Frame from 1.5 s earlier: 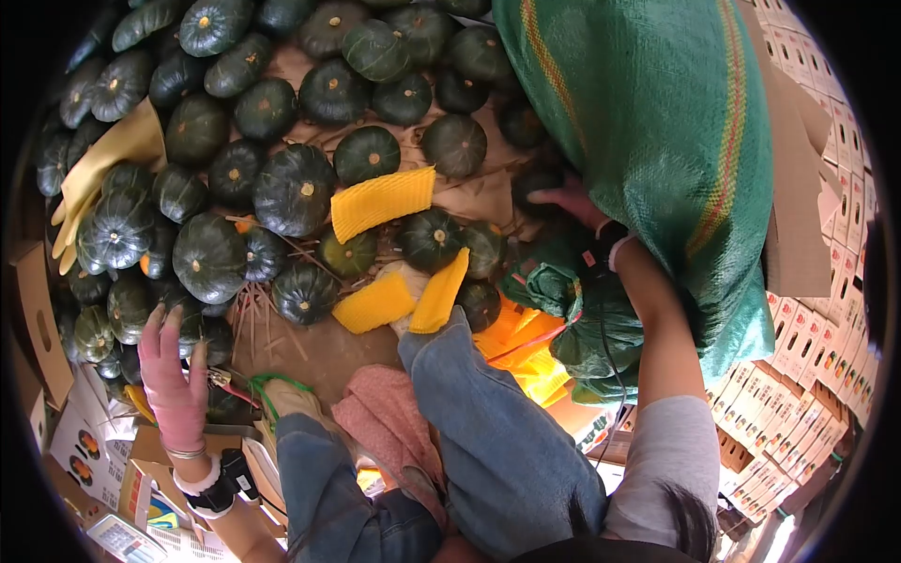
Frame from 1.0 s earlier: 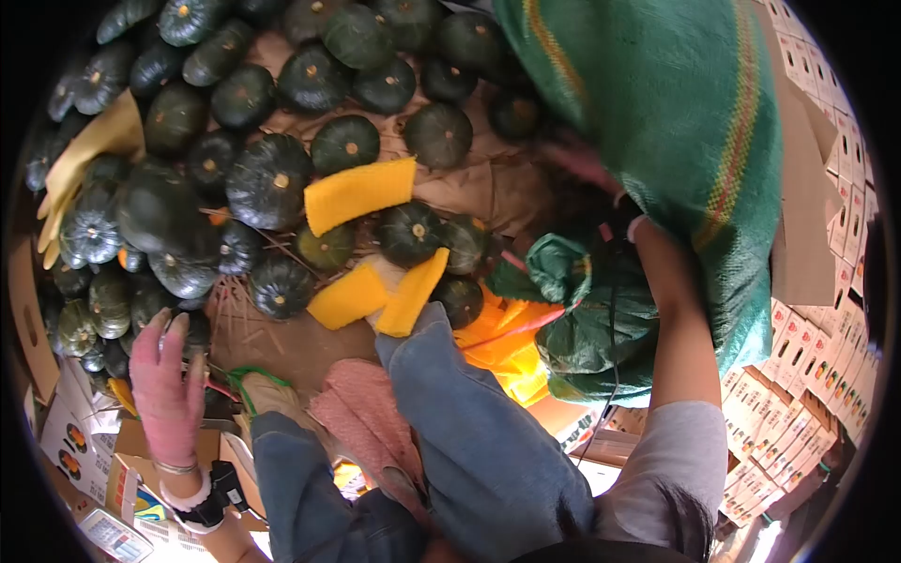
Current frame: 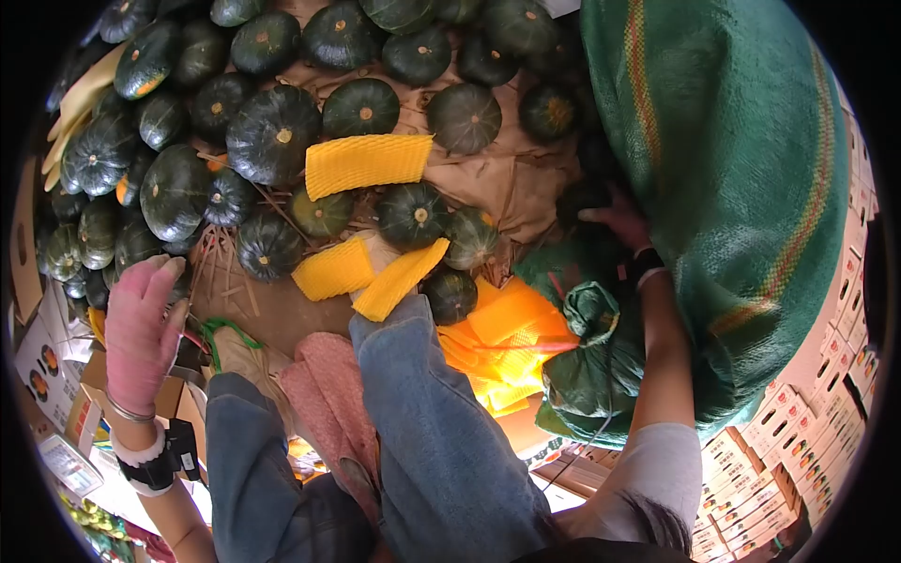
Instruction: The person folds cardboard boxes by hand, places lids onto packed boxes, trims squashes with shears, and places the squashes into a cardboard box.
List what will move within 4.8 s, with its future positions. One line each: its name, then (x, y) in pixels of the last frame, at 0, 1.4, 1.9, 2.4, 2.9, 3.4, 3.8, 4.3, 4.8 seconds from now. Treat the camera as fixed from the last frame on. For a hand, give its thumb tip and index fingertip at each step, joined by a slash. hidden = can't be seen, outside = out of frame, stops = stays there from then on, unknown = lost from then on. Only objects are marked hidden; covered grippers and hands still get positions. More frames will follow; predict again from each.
large green woven sack: (718, 190) (711, 180) (708, 185) (700, 186) (705, 199) (757, 242) (779, 232) (705, 112) (669, 230)
smooth green squash: hidden hidden hidden (533, 14) (245, 24) (192, 116) stops
small dark green squash: hidden (589, 43) (567, 51) (536, 84) (416, 168) stops
left hand: (169, 303)/(173, 260) (231, 324)/(227, 285) (231, 327)/(227, 290) (232, 329)/(229, 292) (241, 319)/(240, 282) (229, 316)/(227, 280) (218, 317)/(213, 281) (142, 347)/(139, 311) (136, 448)/(123, 429)
right hand: (584, 209)/(584, 182) (576, 68)/(607, 60) (573, 40)/(548, 29) (565, 23)/(533, 19) (469, 54)/(437, 49) (732, 89)/(716, 89) (716, 74)/(721, 89) (596, 60)/(632, 52) (606, 85)/(595, 79)

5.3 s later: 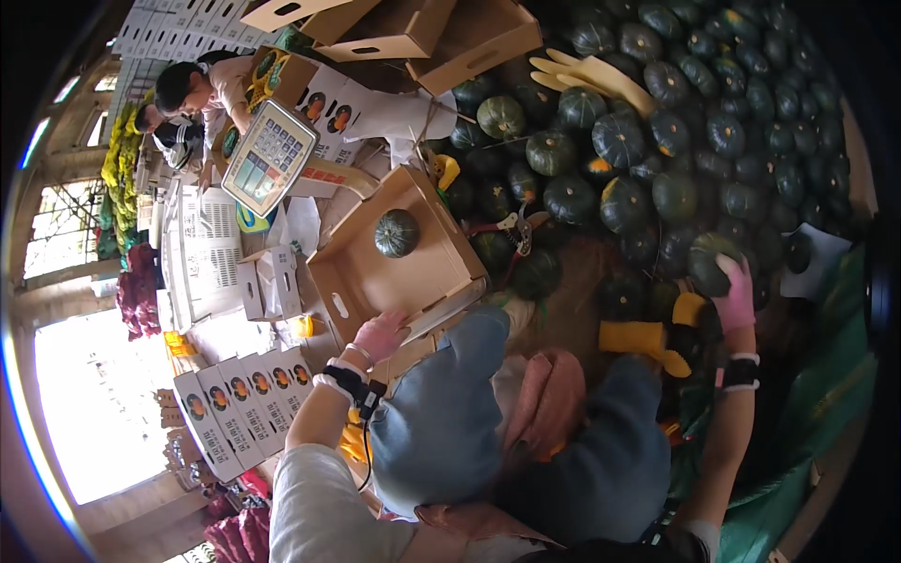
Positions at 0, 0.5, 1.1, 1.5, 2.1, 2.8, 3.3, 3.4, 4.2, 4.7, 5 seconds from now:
red-handled pruning shears: (520, 225) (520, 225) (520, 225) (520, 222) (589, 266) (620, 322) (657, 305) (653, 304) (616, 244) (691, 360) (640, 374)
yellow foam net sleeve: (443, 170) (447, 143) (452, 113) (469, 136) stops
large green striped squash: (535, 273) (535, 273) (535, 273) (535, 273) (535, 273) (534, 269) (446, 262) (412, 258) (439, 259) (429, 251) (429, 251)
gray-green squash: (714, 263) (658, 151) (670, 156) stops
left hand: (408, 332)/(403, 319) (451, 196)/(463, 185) (422, 134)/(396, 92) (410, 244)/(392, 212) (546, 317)/(542, 309) (551, 294)/(557, 261) (425, 276)/(444, 226) (395, 264)/(408, 226) (433, 264)/(426, 237) (468, 228)/(477, 195) (542, 184)/(530, 142)
right hand: (714, 272)/(719, 253) (569, 293)/(579, 269) (512, 248)/(537, 248) (514, 242)/(528, 237) (590, 280)/(586, 292) (596, 340)/(602, 324) (618, 327)/(628, 296) (618, 321)/(623, 301) (580, 263)/(597, 261) (628, 468)/(639, 401) (625, 439)/(591, 417)

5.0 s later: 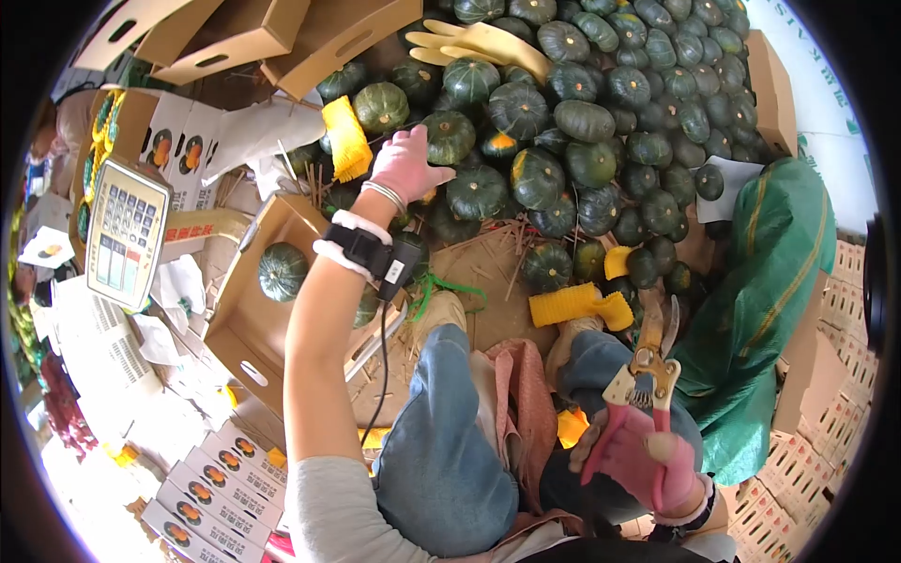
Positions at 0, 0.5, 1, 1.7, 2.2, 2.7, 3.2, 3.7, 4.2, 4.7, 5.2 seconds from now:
red-handled pruning shears: (645, 383) (676, 383) (653, 394) (580, 209) (560, 232) (550, 229) (532, 216) (618, 209) (555, 119) (646, 154) (633, 196)
green squash with a yellow patch: (446, 138) (437, 121) (437, 148) (470, 221) (472, 236) (465, 245) (472, 259) (259, 316) (259, 304) (259, 291) (259, 291)
smooth green squash: (591, 162) (591, 162) (591, 162) (591, 162) (591, 162) (591, 162) (591, 162) (591, 162) (586, 164) (563, 189) (483, 239)
left hand: (446, 177)/(421, 130) (446, 110)/(425, 100) (390, 121)/(460, 108) (396, 183)/(484, 172) (421, 203)/(478, 192) (419, 210)/(475, 207) (461, 237)/(472, 214) (281, 319)/(242, 296) (280, 268)/(261, 240) (486, 172)/(555, 216) (408, 191)/(474, 190)
right hand: (651, 444)/(600, 428) (675, 480)/(609, 429) (649, 483)/(598, 430) (623, 235)/(621, 159) (592, 241)/(600, 232) (525, 261)/(538, 226) (506, 244)/(516, 231) (603, 243)/(614, 228) (581, 132)/(583, 108) (605, 218)/(585, 155) (618, 253)/(587, 198)

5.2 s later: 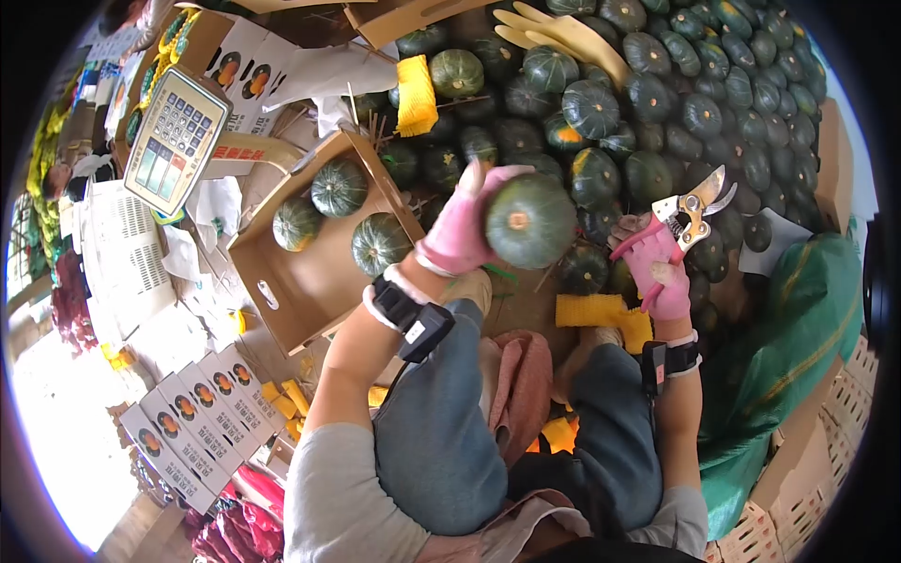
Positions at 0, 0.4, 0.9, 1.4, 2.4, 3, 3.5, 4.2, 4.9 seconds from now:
red-handled pruning shears: (684, 218) (668, 178) (611, 79) (602, 102) (662, 211) (562, 181) (569, 212) (683, 235) (665, 223)
smooth green squash: (531, 221) (324, 270) (332, 273) stops
light green squash with an orange patch: (456, 75) (456, 75) (456, 75) (456, 75) (442, 137) (486, 218) (450, 233) (268, 254) (268, 254)
blue-green ribbed squash: (588, 107) (588, 107) (581, 109) (567, 129) (607, 123) stops
left hand: (470, 154)/(533, 171) (316, 264)/(310, 248) (347, 232)/(318, 197) (478, 223)/(485, 177) (468, 182)/(415, 100) (460, 266)/(438, 155) (459, 270)/(443, 195) (274, 278)/(270, 274) (602, 210)/(619, 200)
right hand: (657, 270)/(640, 209) (631, 203)/(647, 200) (581, 103)/(618, 92) (565, 130)/(596, 114) (635, 230)/(631, 226) (542, 243)/(524, 213) (547, 273)/(546, 229) (657, 246)/(652, 235) (638, 233)/(633, 222)

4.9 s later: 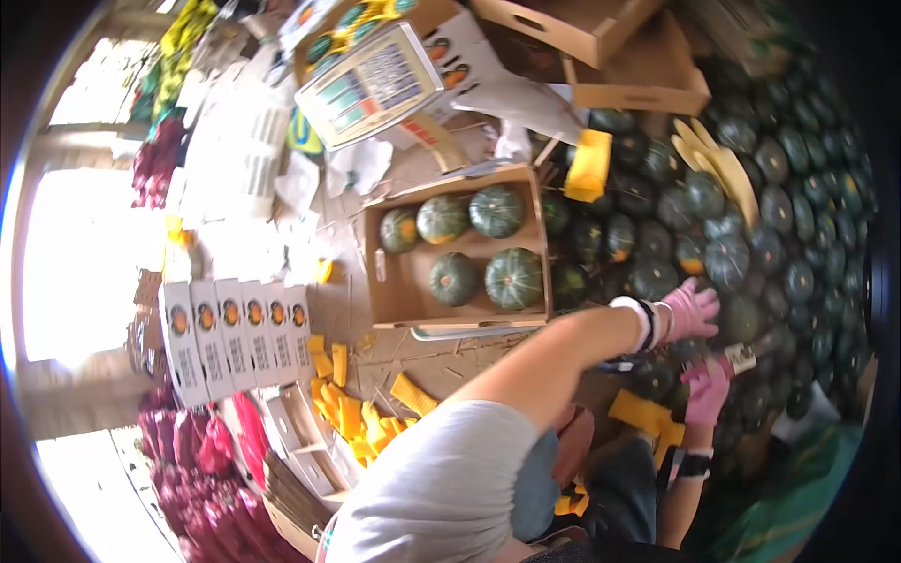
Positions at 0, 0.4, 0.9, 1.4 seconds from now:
red-handled pruning shears: (735, 360) (802, 430) hidden outside
dark green squash: (736, 318) (709, 316) (419, 284) (425, 288)
left hand: (693, 330)/(709, 327) (699, 325)/(704, 280) (356, 274)/(408, 251) (411, 278)/(408, 268)
right hand: (712, 360)/(711, 350) (780, 426)/(788, 406) unknown

